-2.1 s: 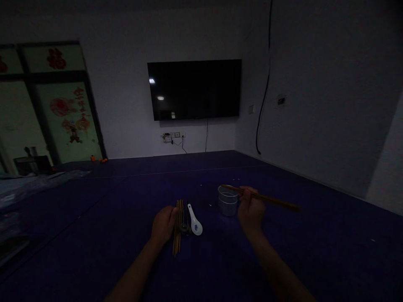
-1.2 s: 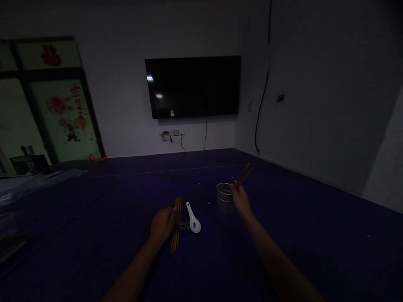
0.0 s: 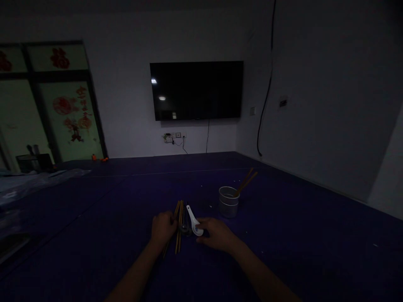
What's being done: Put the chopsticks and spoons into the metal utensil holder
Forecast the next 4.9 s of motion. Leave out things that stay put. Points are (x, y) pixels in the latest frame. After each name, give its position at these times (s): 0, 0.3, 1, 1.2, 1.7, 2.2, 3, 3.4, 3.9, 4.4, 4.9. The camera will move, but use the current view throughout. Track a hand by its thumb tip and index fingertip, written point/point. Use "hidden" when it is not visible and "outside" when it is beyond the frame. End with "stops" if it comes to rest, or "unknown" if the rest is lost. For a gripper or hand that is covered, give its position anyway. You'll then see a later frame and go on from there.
light wooden chopstick pair: (173, 221) (173, 226) (172, 228) (171, 228) (169, 228) (172, 212) (243, 192) (255, 186) (244, 186) stops
left hand: (174, 221)/(173, 223) (177, 221)/(172, 224) (176, 222)/(172, 225) (176, 222)/(171, 224) (174, 223)/(169, 224) (173, 209)/(172, 213) (175, 211)/(178, 215) (172, 210)/(174, 215) (173, 211)/(175, 216) (174, 215)/(175, 218) (178, 221)/(176, 222)
right hand: (198, 243)/(194, 235) (198, 236)/(196, 234) (194, 236)/(194, 228) (193, 235)/(194, 228) (195, 229)/(195, 225) (197, 212)/(195, 206) (247, 187)/(235, 192) (250, 184)/(244, 189) (236, 189)/(235, 197) (234, 189)/(237, 194) (253, 190)/(256, 190)

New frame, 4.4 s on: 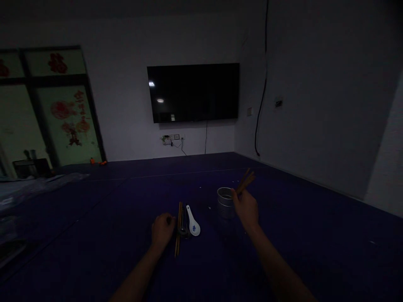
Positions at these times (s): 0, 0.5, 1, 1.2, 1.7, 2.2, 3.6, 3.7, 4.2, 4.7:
light wooden chopstick pair: (179, 229) (179, 229) (179, 229) (178, 229) (173, 230) (170, 230) (169, 229) (168, 226) (179, 210) (196, 217)
left hand: (173, 217)/(174, 221) (177, 223)/(175, 225) (177, 224)/(176, 225) (178, 223)/(177, 223) (173, 224)/(172, 221) (172, 225)/(170, 221) (171, 223)/(169, 228) (171, 221)/(168, 226) (179, 214)/(177, 220) (191, 226)/(189, 228)
right hand: (232, 189)/(235, 195) (250, 190)/(253, 191) (193, 232)/(188, 229) (194, 237)/(189, 230) (195, 236)/(191, 227) (196, 238)/(192, 230) (195, 239)/(192, 231) (195, 236)/(192, 230) (191, 220)/(188, 216) (194, 217)/(191, 225)

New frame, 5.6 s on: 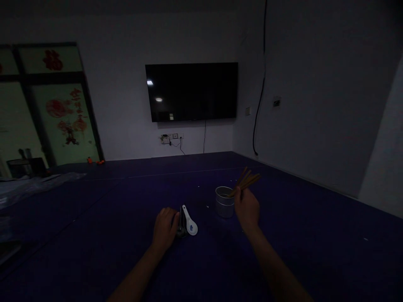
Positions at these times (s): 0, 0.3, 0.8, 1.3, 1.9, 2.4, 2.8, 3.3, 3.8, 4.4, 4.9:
right hand: (237, 188)/(236, 191) (235, 189)/(235, 195) (233, 190)/(236, 195) (236, 186)/(253, 182) (234, 189)/(249, 187) (236, 191)/(233, 196) (237, 190)/(236, 199) (233, 189)/(236, 195) (230, 193)/(232, 186) (193, 226)/(198, 228) (196, 227)/(199, 230)

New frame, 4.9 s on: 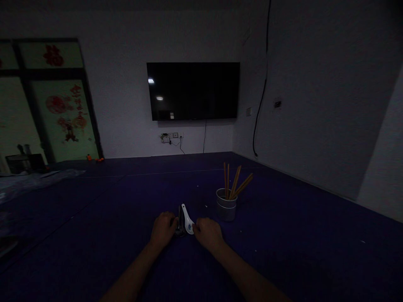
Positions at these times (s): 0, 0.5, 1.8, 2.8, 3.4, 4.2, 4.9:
white ceramic spoon: (188, 221) (190, 217) (230, 193) (234, 198) stops
left hand: (176, 218)/(176, 225) (177, 215)/(176, 221) (175, 213)/(174, 202) (176, 214)/(175, 206) (176, 214)/(178, 217) (180, 218)/(176, 226) (181, 222)/(176, 229)
right hand: (194, 226)/(197, 229) (199, 220)/(199, 226) (233, 196)/(229, 194) (233, 193)/(232, 193) (232, 195)/(230, 193) (194, 218)/(187, 216) (196, 216)/(190, 214)

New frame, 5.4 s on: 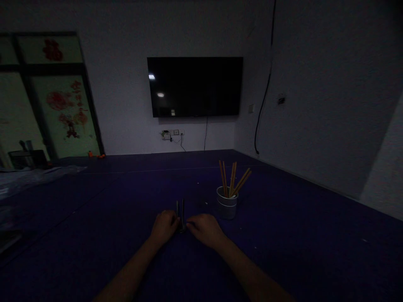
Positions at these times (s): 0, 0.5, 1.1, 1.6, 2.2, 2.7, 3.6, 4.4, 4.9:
metal spoon: (178, 215) (178, 214) (178, 214) (177, 214) (177, 212) (178, 210) (182, 210) (192, 210) (210, 198)
metal spoon: (183, 216) (183, 213) (182, 214) (181, 214) (181, 214) (181, 217) (183, 225) stops
left hand: (178, 218)/(177, 224) (181, 222)/(176, 225) (183, 223)/(177, 224) (183, 223)/(176, 225) (184, 223)/(177, 224) (184, 223)/(178, 222) (184, 219)/(182, 224) stops
right hand: (188, 225)/(185, 226) (185, 231)/(180, 227) (186, 229)/(183, 228) (187, 230)/(182, 228) (186, 228)/(184, 227) (186, 227)/(185, 228) (188, 225)/(186, 222) (188, 215)/(187, 219) (209, 197)/(205, 202)

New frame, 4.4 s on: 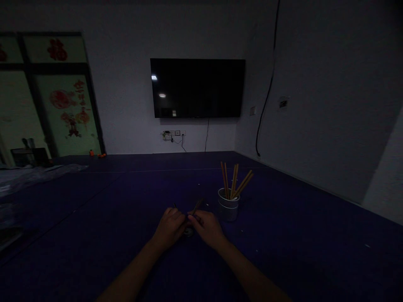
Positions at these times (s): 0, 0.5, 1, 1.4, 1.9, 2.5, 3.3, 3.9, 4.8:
metal spoon: (193, 211) (211, 200) (239, 191) (241, 193) (238, 194) (238, 196) hidden hidden hidden
metal spoon: (186, 230) (186, 230) (186, 230) (186, 230) (186, 230) (186, 230) (186, 230) (183, 221) (179, 221)
left hand: (188, 223)/(186, 226) (187, 220)/(184, 225) (186, 219)/(182, 226) (186, 219)/(182, 228) (187, 220)/(183, 228) (186, 221)/(183, 229) (184, 218)/(181, 226) (174, 215)/(171, 225) (180, 216)/(177, 227)
right hand: (189, 216)/(188, 220) (210, 199)/(206, 204) (239, 190)/(234, 194) (240, 189)/(235, 193) (238, 190)/(233, 194) (239, 193)/(236, 195) (239, 192)/(241, 188) (186, 232)/(189, 234) (189, 231)/(192, 234)

